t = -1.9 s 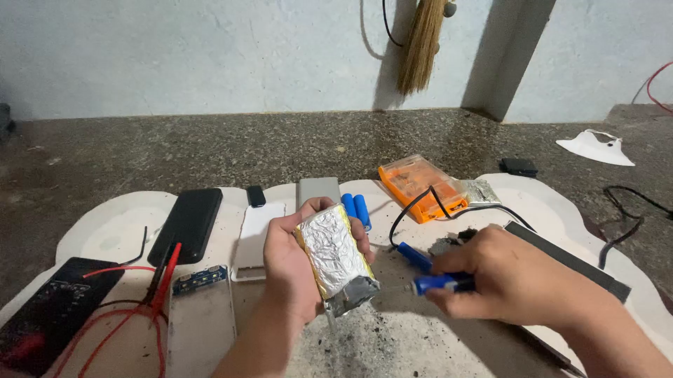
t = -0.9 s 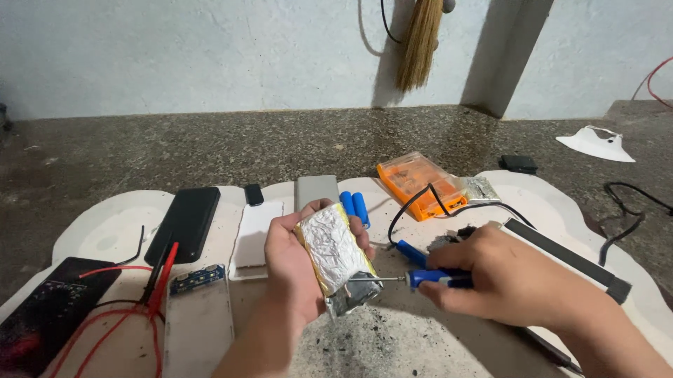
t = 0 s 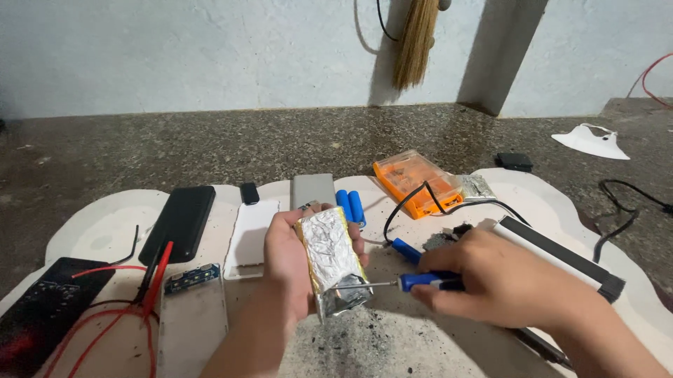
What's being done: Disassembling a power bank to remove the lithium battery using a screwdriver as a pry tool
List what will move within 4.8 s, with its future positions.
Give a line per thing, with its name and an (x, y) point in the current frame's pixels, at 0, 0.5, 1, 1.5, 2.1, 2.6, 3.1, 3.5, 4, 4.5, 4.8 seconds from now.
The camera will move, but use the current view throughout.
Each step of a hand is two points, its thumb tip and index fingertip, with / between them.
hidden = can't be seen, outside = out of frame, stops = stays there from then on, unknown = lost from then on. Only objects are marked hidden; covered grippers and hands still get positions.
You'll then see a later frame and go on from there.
silver foil pouch battery: (332, 259) (317, 247) (334, 244) (314, 246) (315, 249) (313, 247) (313, 247) (304, 245) (305, 246) (303, 243) (312, 245)
blue-handled screwdriver: (410, 281) (413, 271) (426, 264) (367, 282) (370, 284) (357, 288) (366, 288) (412, 288) (380, 289) (350, 293) (343, 292)
left hand: (306, 213)/(335, 211) (278, 212)/(315, 201) (305, 196)/(333, 196) (288, 205)/(291, 201) (277, 218)/(293, 206) (269, 219)/(288, 208) (272, 216)/(291, 206) (262, 215)/(278, 207) (260, 219)/(279, 208) (255, 218)/(273, 208) (263, 218)/(282, 207)
right hand: (416, 294)/(439, 296) (414, 283)/(432, 285) (429, 270)/(454, 288) (369, 296)/(390, 311) (371, 294)/(392, 309) (352, 299)/(378, 317) (366, 294)/(382, 316) (414, 296)/(433, 310) (383, 300)/(402, 316) (346, 306)/(375, 320) (343, 306)/(366, 322)

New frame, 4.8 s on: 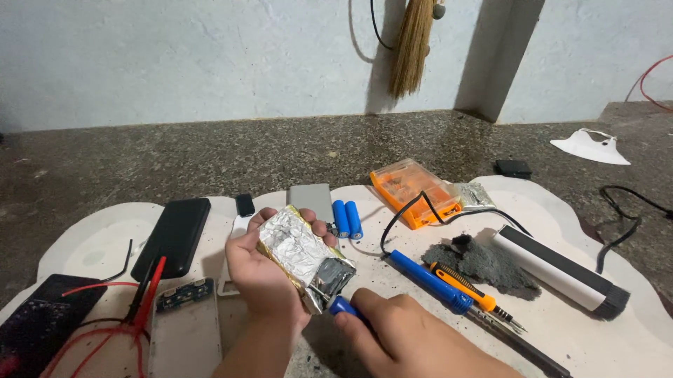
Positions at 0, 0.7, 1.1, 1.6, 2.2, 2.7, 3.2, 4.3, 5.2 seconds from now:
blue-handled screwdriver: (339, 306) (338, 295) (348, 291) (349, 291) (341, 295) (339, 291) (342, 293) (343, 297) (338, 298)
left hand: (257, 230)/(276, 218) (271, 231)/(285, 217) (272, 226)/(290, 217) (277, 221)/(299, 215) (267, 220)/(286, 214) (270, 219)/(293, 214) stops
right hand: (338, 320)/(362, 337) (338, 301)/(345, 319) (342, 304)/(367, 326) (343, 307)/(375, 322) (337, 303)/(357, 320) (336, 301)/(356, 326) (337, 302)/(355, 324) (337, 309)/(360, 324) (335, 303)/(350, 320)

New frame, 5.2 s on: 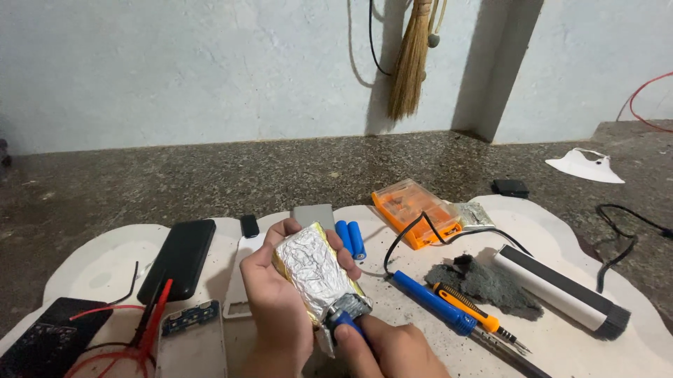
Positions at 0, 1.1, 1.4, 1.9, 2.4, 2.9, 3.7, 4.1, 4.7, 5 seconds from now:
silver foil pouch battery: (319, 277) (313, 271) (301, 267) (311, 270) (302, 273) (298, 270) (301, 269) (303, 271) (353, 311) (354, 313)
blue-handled screwdriver: (342, 320) (338, 313) (337, 314) (341, 312) (436, 318) (396, 302) (351, 288) (350, 295) (446, 287) (472, 268)
left hand: (275, 239)/(299, 234) (267, 246)/(288, 232) (250, 250)/(266, 234) (262, 250)/(278, 234) (255, 218)/(290, 217) (243, 226)/(281, 222) (246, 228)/(292, 213) (253, 238)/(301, 212) (336, 247)/(389, 277) (314, 241)/(391, 278)
right hand: (338, 326)/(353, 344) (335, 320)/(345, 343) (337, 317)/(341, 357) (341, 317)/(351, 353) (448, 321)/(483, 340) (400, 306)/(435, 329) (353, 296)/(372, 326) (348, 306)/(373, 325) (455, 293)/(467, 312) (489, 267)/(462, 300)

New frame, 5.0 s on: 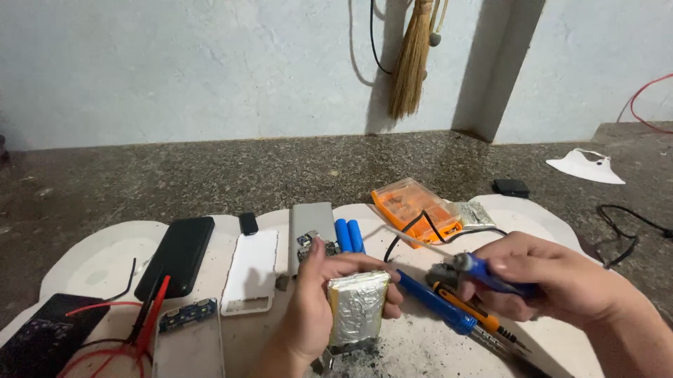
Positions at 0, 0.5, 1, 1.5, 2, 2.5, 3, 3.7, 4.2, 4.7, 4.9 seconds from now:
silver foil pouch battery: (356, 311) (361, 312) (363, 312) (362, 312) (366, 315) (365, 314) (367, 316) stops
blue-handled screwdriver: (475, 267) (481, 294) (466, 283) (475, 276) (462, 288) (499, 273) (481, 275) (456, 293) (506, 270) (463, 291) (478, 292)
left hand: (317, 238)/(393, 277) (321, 245)/(399, 284) (325, 253)/(401, 286) (328, 256)/(394, 281) (335, 259)/(405, 291) (333, 258)/(397, 282) (335, 257)/(401, 288) (331, 260)/(403, 296) stops
right hand: (493, 266)/(465, 299) (489, 289)/(484, 325) (486, 283)/(488, 317) (497, 272)/(496, 310) (481, 288)/(492, 319) (521, 267)/(516, 311) (500, 276)/(504, 305) (491, 289)/(505, 312) (526, 265)/(527, 303) (481, 292)/(509, 318) (497, 289)/(537, 318)

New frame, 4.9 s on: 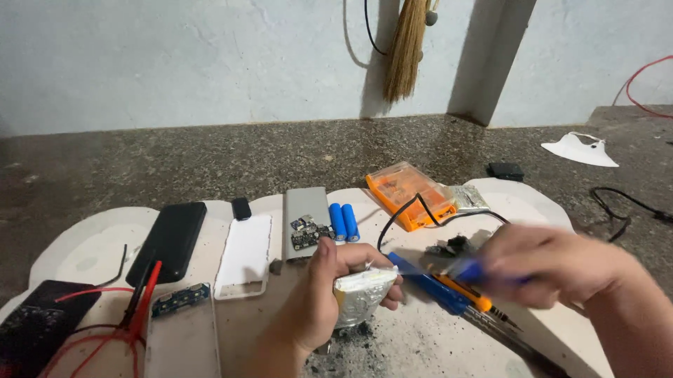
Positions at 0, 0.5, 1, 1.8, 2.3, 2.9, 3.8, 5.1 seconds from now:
silver foil pouch battery: (362, 298) (359, 298) (358, 296) (361, 295) (348, 286) (347, 278) (351, 287) (305, 261)
blue-handled screwdriver: (469, 271) (465, 279) (483, 261) (469, 260) (483, 250) (428, 264) (402, 286) (408, 257)
left hand: (326, 239)/(396, 274) (328, 240)/(393, 281) (329, 236)/(393, 279) (335, 236)/(392, 267) (336, 227)/(377, 260) (348, 234)/(361, 225) (350, 244)/(360, 219) (280, 214)/(279, 212)
right hand: (487, 268)/(526, 295) (484, 277)/(499, 308) (507, 257)/(520, 283) (490, 258)/(520, 290) (500, 249)/(498, 285) (435, 267)/(453, 295) (415, 308)/(427, 294) (424, 263)/(437, 282)

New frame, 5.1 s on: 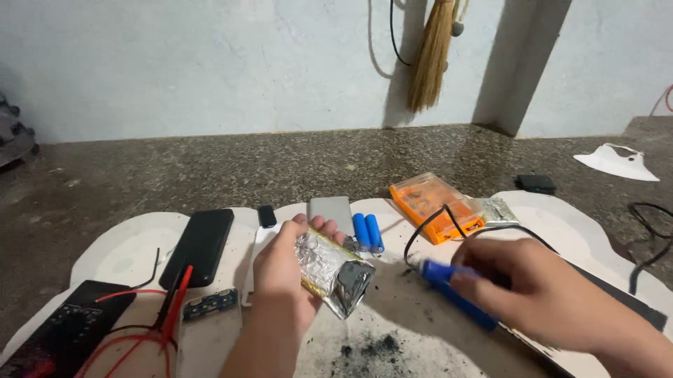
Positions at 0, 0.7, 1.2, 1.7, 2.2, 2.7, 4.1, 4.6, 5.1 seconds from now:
silver foil pouch battery: (330, 271) (328, 266) (343, 268) (327, 263) (342, 268) (342, 273) (323, 267) (308, 265) (327, 266)
blue-handled screwdriver: (434, 271) (386, 282) (375, 283) (368, 289) (373, 287) (380, 284) (359, 301) (358, 306) (373, 283)
left hand: (306, 224)/(305, 221) (296, 224)/(296, 217) (312, 222)/(311, 211) (291, 223)/(289, 216) (303, 229)/(305, 222) (308, 229)/(310, 222) (284, 231)/(287, 221) (270, 228)/(275, 216) (294, 226)/(299, 212)
right hand: (451, 278)/(465, 299) (399, 301)/(409, 309) (388, 304)/(395, 309) (380, 305)/(394, 318) (380, 303)/(396, 319) (391, 300)/(398, 312) (368, 316)/(376, 325) (365, 316)/(375, 330) (383, 294)/(393, 307)

